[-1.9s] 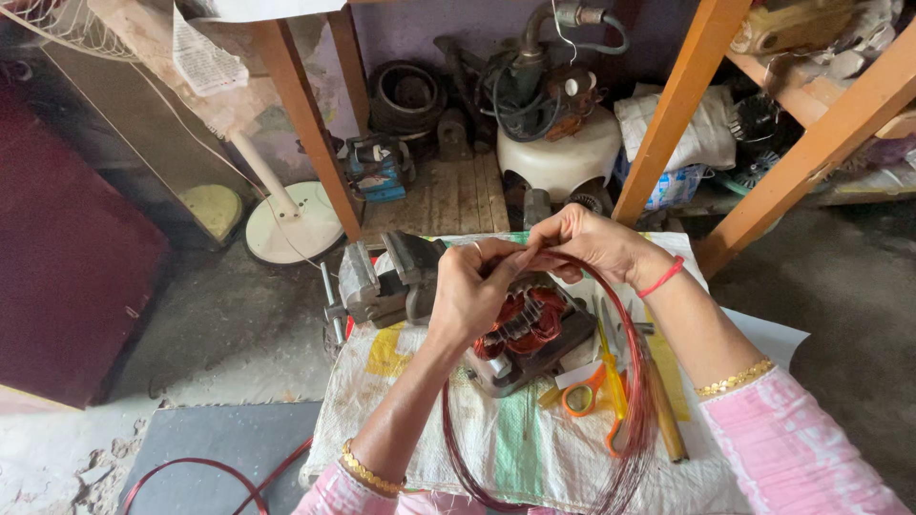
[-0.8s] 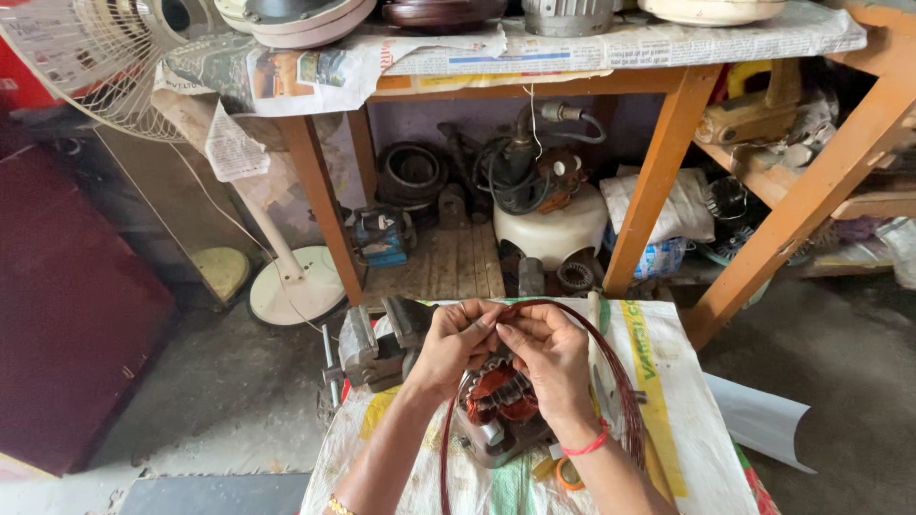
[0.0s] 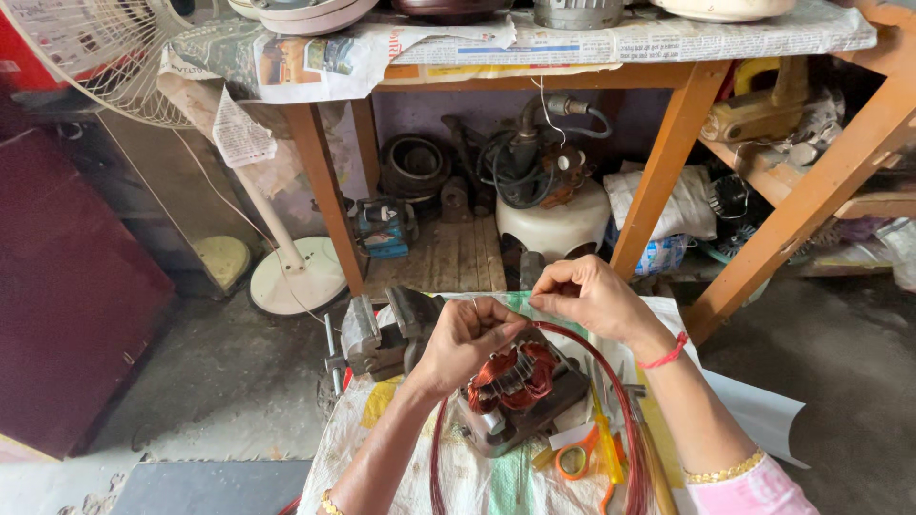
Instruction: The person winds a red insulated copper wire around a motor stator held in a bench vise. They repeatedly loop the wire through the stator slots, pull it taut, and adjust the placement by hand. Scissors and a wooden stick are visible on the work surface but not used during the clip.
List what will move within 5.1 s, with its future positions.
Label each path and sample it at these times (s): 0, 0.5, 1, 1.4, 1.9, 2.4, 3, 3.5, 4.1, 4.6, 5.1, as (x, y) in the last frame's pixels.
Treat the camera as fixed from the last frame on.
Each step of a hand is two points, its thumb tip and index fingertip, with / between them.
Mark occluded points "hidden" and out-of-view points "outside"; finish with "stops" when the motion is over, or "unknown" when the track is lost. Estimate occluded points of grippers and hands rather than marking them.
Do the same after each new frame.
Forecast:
coil of red copper wire: (594, 353) (604, 339) (615, 348) (543, 335) (605, 368) (618, 419) (604, 392) (594, 396) (614, 442) (635, 462) (628, 483)
left hand: (517, 326)/(520, 329) (519, 315)/(520, 320) (522, 320)/(526, 327) (530, 333)/(532, 337) (531, 347)/(533, 352) (524, 352)/(526, 357) (526, 358)/(529, 363) (509, 357)/(511, 367) (509, 369)/(512, 377) (527, 387)/(518, 392) (528, 371)/(536, 367)
right hand: (533, 304)/(535, 305) (552, 332)/(538, 347) (528, 346)/(538, 325) (556, 328)/(562, 330) (569, 336)/(534, 317) (544, 356)/(541, 349) (525, 312)/(539, 333) (574, 264)/(576, 263) (555, 365)/(513, 365) (554, 377)/(544, 386) (539, 372)/(529, 345)

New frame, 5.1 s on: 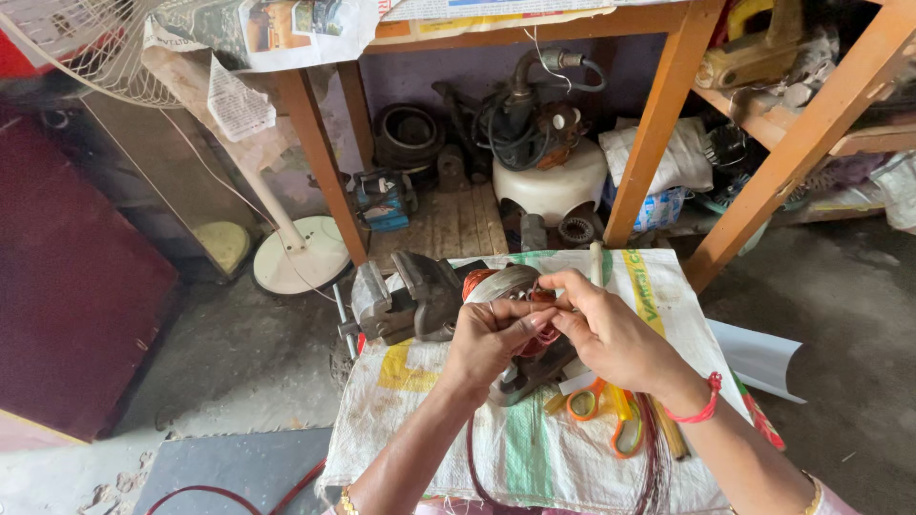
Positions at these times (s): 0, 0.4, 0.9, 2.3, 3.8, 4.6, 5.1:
coil of red copper wire: (644, 408) (648, 424) (516, 425) (518, 411) (610, 293) (623, 319) (605, 316)
left hand: (543, 314)/(550, 311) (551, 308)/(551, 326) (522, 293)/(524, 310) (475, 266)/(490, 281) (462, 241)/(474, 253) (544, 254)/(558, 271) (515, 253)/(522, 276)
right hand: (554, 314)/(543, 290) (560, 331)/(537, 271) (553, 316)/(555, 299) (548, 330)/(549, 329) (753, 350)/(774, 337) (566, 347)/(562, 349) (644, 391)/(649, 407)

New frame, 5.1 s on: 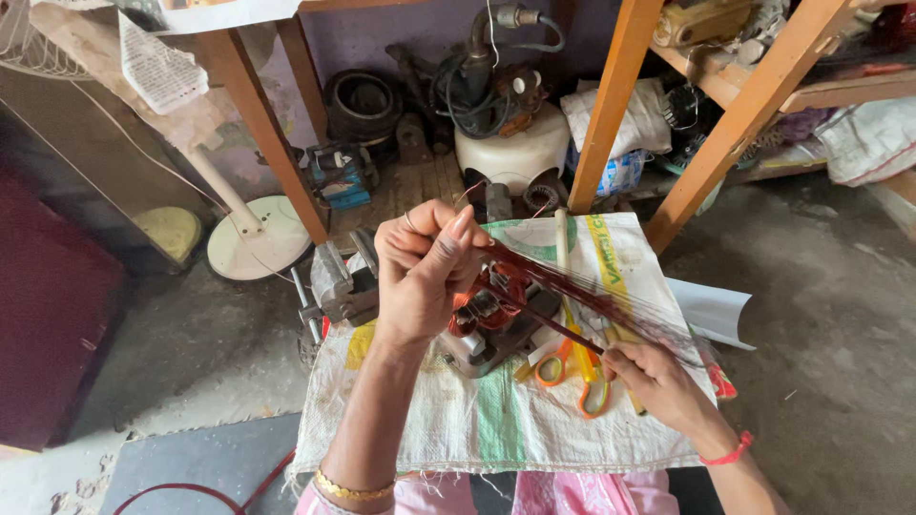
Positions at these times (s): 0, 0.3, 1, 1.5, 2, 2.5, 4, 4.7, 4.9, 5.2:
coil of red copper wire: (565, 286) (542, 279) (583, 125) (566, 211) (657, 156) (593, 129) (619, 292) (584, 296) (592, 291) (596, 298)
left hand: (468, 226)/(476, 249) (392, 192)/(411, 210) (468, 32)/(470, 77) (535, 40)/(519, 99) (653, 53)/(654, 73) (416, 65)/(423, 89) (583, 336)/(573, 287) (570, 366)/(511, 326) (563, 374)/(521, 329) (573, 315)/(565, 279)
right hand: (607, 356)/(611, 371) (630, 357)/(629, 372) (608, 306)/(603, 322) (593, 288)/(590, 294) (601, 224)/(598, 228) (690, 327)/(674, 322) (643, 315)/(629, 338) (611, 312)/(602, 339) (619, 308)/(611, 335) (617, 316)/(609, 342)

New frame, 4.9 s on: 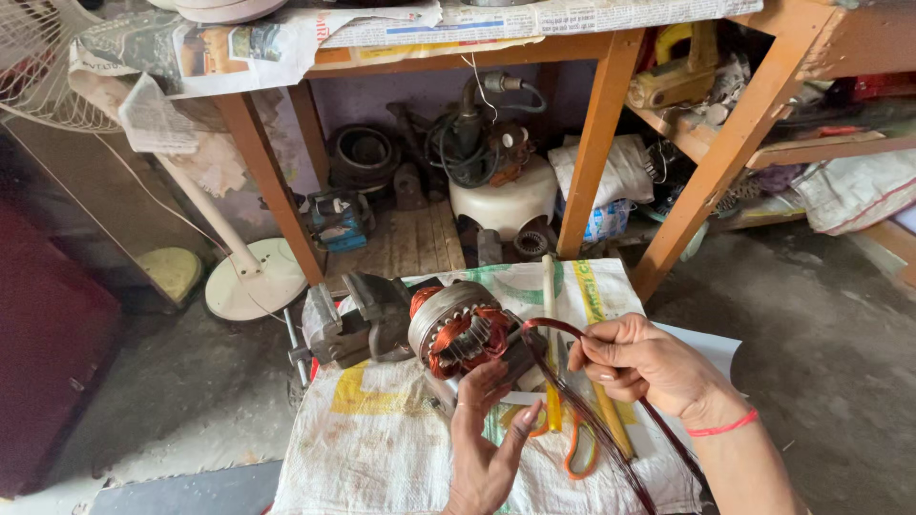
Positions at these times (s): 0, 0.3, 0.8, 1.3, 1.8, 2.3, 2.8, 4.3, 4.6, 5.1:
coil of red copper wire: (564, 328) (566, 334) (549, 340) (537, 346) (530, 341) (531, 346) (533, 457) (565, 316) (527, 320) (530, 321)
left hand: (537, 408)/(498, 364) (544, 349)/(539, 316) (510, 335)/(526, 334) (500, 336)/(518, 328) (493, 347)/(519, 330) (518, 351)/(537, 341) (525, 321)/(533, 324) (343, 330)/(348, 337) (334, 332)/(343, 327) (308, 360)/(315, 365)
right hand: (589, 344)/(583, 370) (587, 351)/(581, 377) (567, 353)/(559, 375) (550, 360)/(547, 379) (555, 340)/(568, 377) (543, 349)/(548, 355) (524, 347)/(522, 360) (792, 317)/(770, 335) (732, 334)/(720, 346) (730, 299)/(697, 320)

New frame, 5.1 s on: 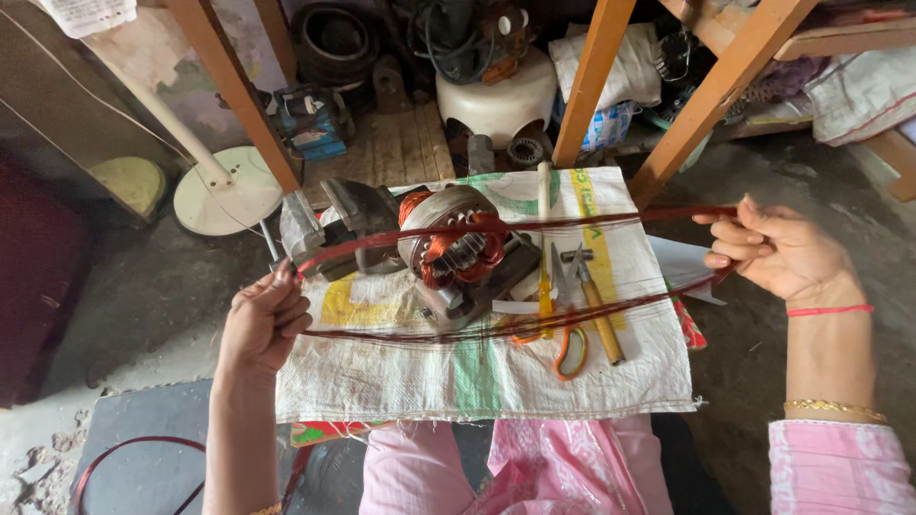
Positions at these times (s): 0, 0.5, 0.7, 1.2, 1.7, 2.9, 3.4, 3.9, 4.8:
coil of red copper wire: (530, 225) (514, 251) (519, 272) (562, 259) (498, 317) (506, 320) (502, 337) (504, 347) (509, 345)
left hand: (285, 271)/(294, 277) (263, 234)/(274, 240) (309, 222)/(315, 226) (449, 197)/(443, 217) (503, 220)/(500, 240) (463, 215)/(470, 221) (471, 215)/(470, 216) (462, 260)/(486, 259) (476, 262)/(504, 271)
right hand: (747, 198)/(707, 221) (730, 246)/(707, 280) (700, 307)/(704, 330) (724, 309)/(735, 313) (511, 241)/(531, 183) (524, 251)/(509, 254) (514, 265)/(504, 259) (509, 249)/(507, 248) (521, 253)/(506, 243)

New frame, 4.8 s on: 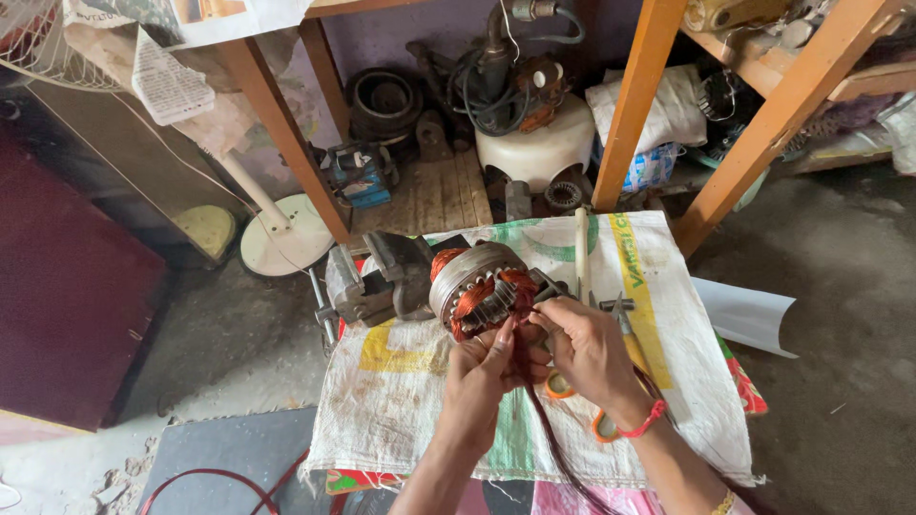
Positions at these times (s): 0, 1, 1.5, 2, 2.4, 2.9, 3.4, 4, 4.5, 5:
coil of red copper wire: (541, 415) (552, 435) (520, 329) (550, 321) (560, 344) (543, 371) (576, 379) (606, 468) (564, 396) (545, 353)
left hand: (508, 326)/(536, 336) (497, 303)/(520, 316) (427, 276)/(444, 288) (320, 253)/(330, 256) (336, 300)/(346, 305) (322, 335)/(331, 339) (406, 322)/(417, 336) (490, 325)/(503, 348) (551, 345)/(554, 363) (525, 352)/(511, 326)
right hand: (553, 318)/(538, 308) (542, 334)/(531, 325) (551, 360)/(543, 362) (755, 375)/(752, 382) (807, 361)/(781, 389) (781, 392)/(793, 420) (776, 414)/(773, 425) (484, 417)/(515, 345) (546, 431)/(553, 400) (550, 386)/(557, 366)

